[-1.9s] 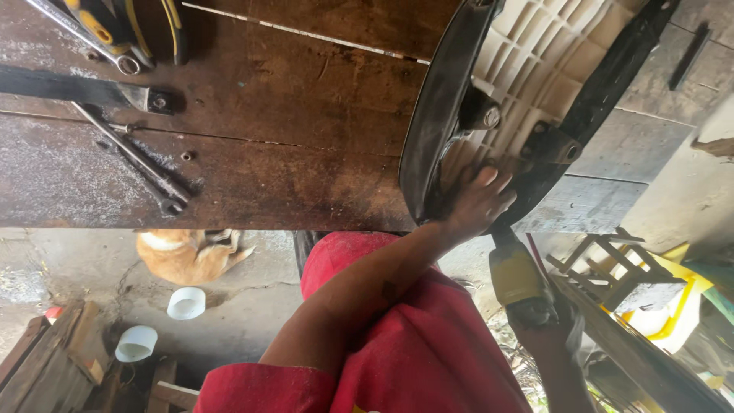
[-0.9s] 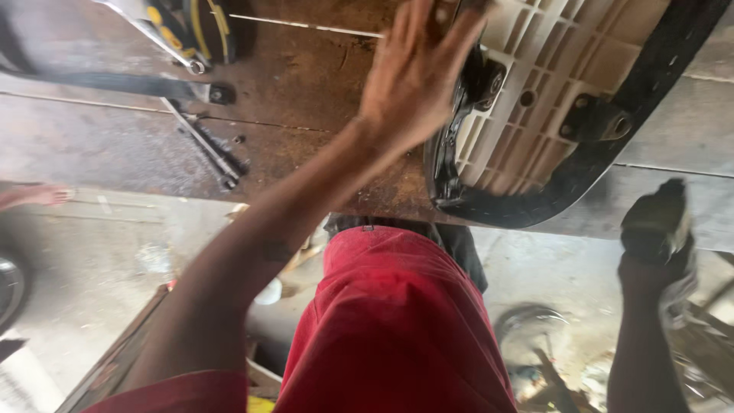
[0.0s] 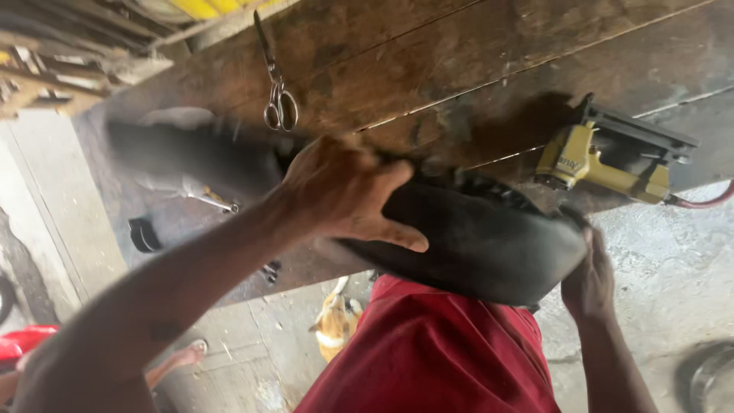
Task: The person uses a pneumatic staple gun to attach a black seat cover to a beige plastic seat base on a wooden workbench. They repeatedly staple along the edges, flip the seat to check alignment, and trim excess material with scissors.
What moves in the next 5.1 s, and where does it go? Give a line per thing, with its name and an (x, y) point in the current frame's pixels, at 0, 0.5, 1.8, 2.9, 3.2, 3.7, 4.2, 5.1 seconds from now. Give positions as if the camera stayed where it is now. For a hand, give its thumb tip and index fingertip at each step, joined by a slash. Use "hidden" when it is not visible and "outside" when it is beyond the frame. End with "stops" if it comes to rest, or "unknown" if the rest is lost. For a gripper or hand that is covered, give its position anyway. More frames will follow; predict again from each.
motorcycle seat with black cover and beige base: (373, 212) (352, 250) (339, 257) (370, 274) (351, 276) (347, 212) (349, 217) (347, 219)
left hand: (405, 250)/(373, 189) (381, 230)/(338, 226) (499, 163)/(467, 175) (368, 281)/(354, 238) (358, 336)/(326, 302) (357, 282)/(354, 277) (472, 240)/(452, 238) (481, 243)/(459, 228)
right hand: (570, 242)/(565, 220) (508, 175)/(501, 169) (492, 150)/(475, 169) (485, 249)/(491, 210) (499, 269)/(508, 215) (472, 245)/(496, 227) (473, 253)/(489, 230) (470, 251)/(486, 229)

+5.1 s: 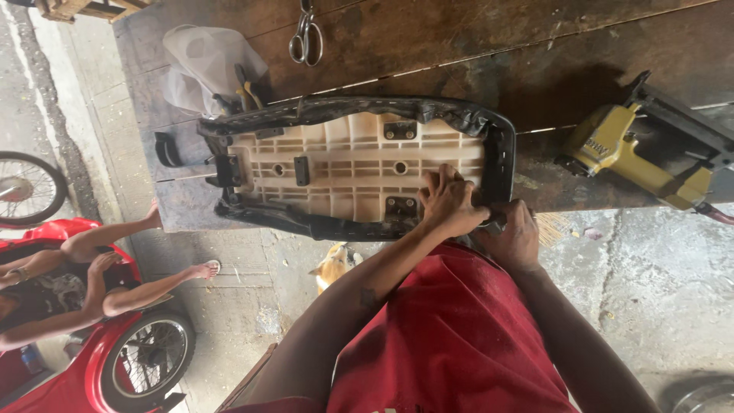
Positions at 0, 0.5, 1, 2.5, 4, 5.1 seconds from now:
motorcycle seat with black cover and beige base: (358, 169) (361, 171) (362, 179) (366, 179) (376, 172) (357, 190)
yellow pneumatic staple gun: (642, 149) (642, 149) (642, 149) (642, 210) (634, 213) (598, 252)
left hand: (486, 217)/(469, 198) (501, 219)/(480, 203) (501, 217)/(494, 202) (513, 216)/(520, 202) (528, 215)/(535, 204) (501, 246)/(506, 239)
right hand: (473, 222)/(495, 203) (490, 233)/(499, 205) (515, 217)/(497, 226) (631, 233)/(648, 184) (616, 222)/(641, 227) (582, 275)/(620, 283)

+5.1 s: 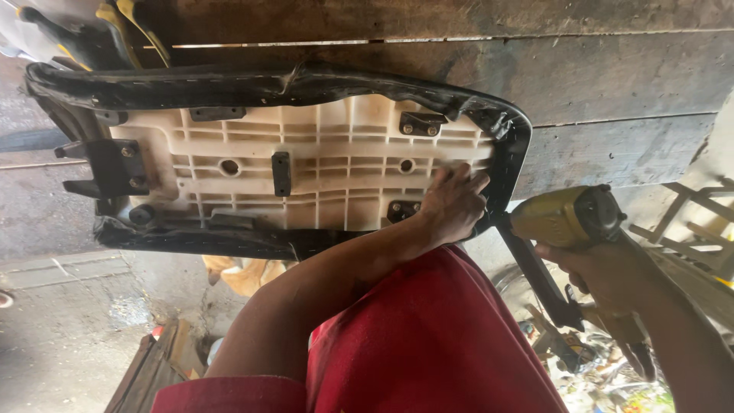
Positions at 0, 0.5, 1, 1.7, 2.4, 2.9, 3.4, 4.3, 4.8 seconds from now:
motorcycle seat with black cover and beige base: (292, 163) (299, 172) (303, 171) (310, 151) (328, 139) (326, 131) (335, 108) outside (334, 209)
yellow pneumatic staple gun: (573, 247) (565, 251) (557, 255) (612, 234) (596, 116) (593, 120) (601, 141) stops
left hand: (465, 229)/(469, 222) (471, 224)/(473, 220) (478, 221)/(481, 221) (488, 196)/(485, 188) (330, 260)/(309, 252) (279, 224)/(255, 195) (293, 201)/(270, 182) outside (335, 145)/(318, 97)
right hand: (543, 257)/(562, 259) (534, 256)/(547, 253) (529, 264)/(535, 259) (615, 235)/(605, 220) (564, 137)/(604, 93) (550, 125)/(582, 96) (473, 178)/(461, 165) (679, 68)/outside (431, 223)/(429, 214)

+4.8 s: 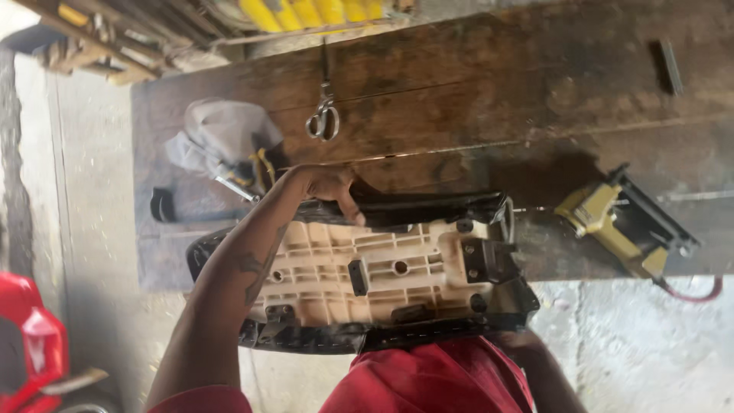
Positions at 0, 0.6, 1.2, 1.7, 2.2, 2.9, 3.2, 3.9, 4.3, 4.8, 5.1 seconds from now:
motorcycle seat with black cover and beige base: (361, 273) (408, 202) (416, 200) (419, 202) (423, 204) stops
yellow pneumatic staple gun: (625, 227) (625, 227) (625, 227) (625, 227) (625, 227) (625, 227) (625, 227) (625, 234) (508, 337) (489, 340) (485, 339)
left hand: (360, 222)/(361, 199) (458, 197)/(478, 196) (451, 245)/(468, 197) (472, 307)/(475, 248) (461, 297)/(479, 246) (454, 298)/(477, 245) (457, 297)/(481, 244) (461, 295)/(485, 243) (454, 295)/(476, 245) (452, 300)/(473, 249) (444, 301)/(467, 252)
right hand: (459, 307)/(465, 304) (471, 301)/(469, 290) (493, 275)/(517, 274) (488, 268)/(514, 275) (492, 269)/(511, 275) (489, 270)/(505, 275) (493, 273)/(507, 278) (583, 234)/(614, 203) (499, 361)/(515, 326) (475, 354)/(491, 320) (472, 350)/(483, 325)

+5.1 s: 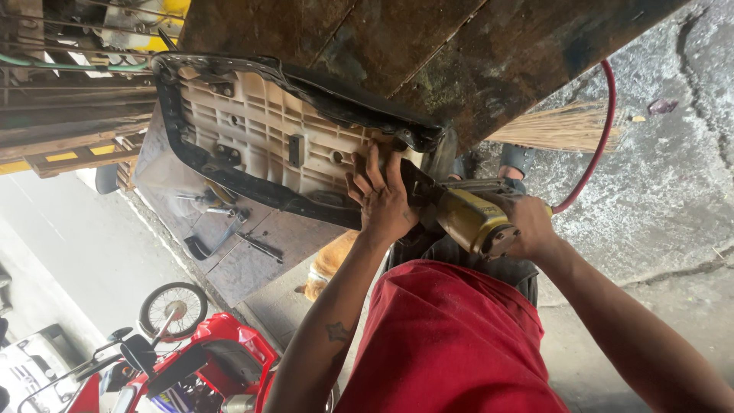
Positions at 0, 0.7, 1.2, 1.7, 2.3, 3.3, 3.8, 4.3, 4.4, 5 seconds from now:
motorcycle seat with black cover and beige base: (296, 143) (295, 144) (297, 145) (295, 141) (293, 134) (278, 142) (280, 152) (273, 130) stops
yellow pneumatic staple gun: (479, 218) (473, 217) (480, 213) (475, 197) (474, 189) (459, 216) (459, 231) (462, 233) (465, 231) (461, 225)
left hand: (415, 205)/(393, 148) (411, 205)/(388, 145) (419, 205)/(391, 146) (412, 208)/(394, 144) (404, 205)/(396, 146) (380, 229)/(373, 175) (409, 175)/(403, 140) (401, 143)/(372, 95) (392, 181)/(353, 137) (392, 204)/(377, 202)
right hand: (477, 233)/(484, 201) (470, 242)/(479, 190) (474, 234)/(485, 186) (472, 217)/(483, 174) (476, 216)/(483, 163) (452, 249)/(462, 188) (453, 260)/(464, 205) (460, 261)/(464, 220) (461, 255)/(470, 216) (462, 251)/(468, 219)

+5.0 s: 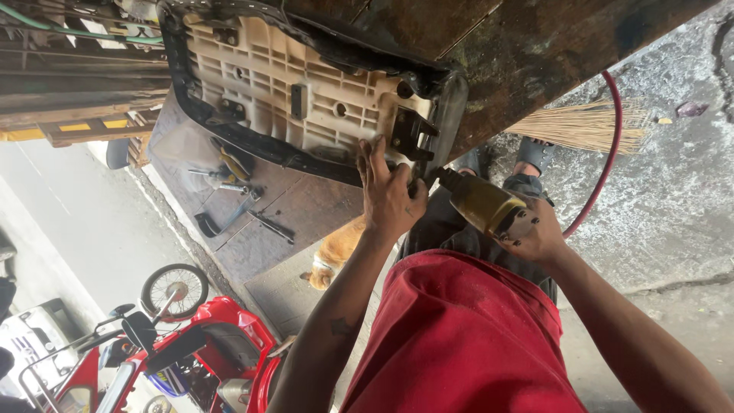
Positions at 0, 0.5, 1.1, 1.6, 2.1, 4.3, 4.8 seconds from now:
yellow pneumatic staple gun: (490, 206) (494, 203) (496, 205) (494, 202) (482, 197) (593, 6) (584, 16)
left hand: (419, 180)/(404, 177) (420, 185)/(407, 185) (425, 184)/(411, 182) (421, 179)/(412, 181) (423, 185)/(415, 177) (426, 194)/(423, 179) (422, 193)/(414, 181)
right hand: (490, 233)/(498, 201) (495, 234)/(500, 200) (496, 233)/(502, 202) (498, 231)/(502, 211) (484, 219)/(495, 201) (558, 35)/outside (420, 207)/(439, 204)

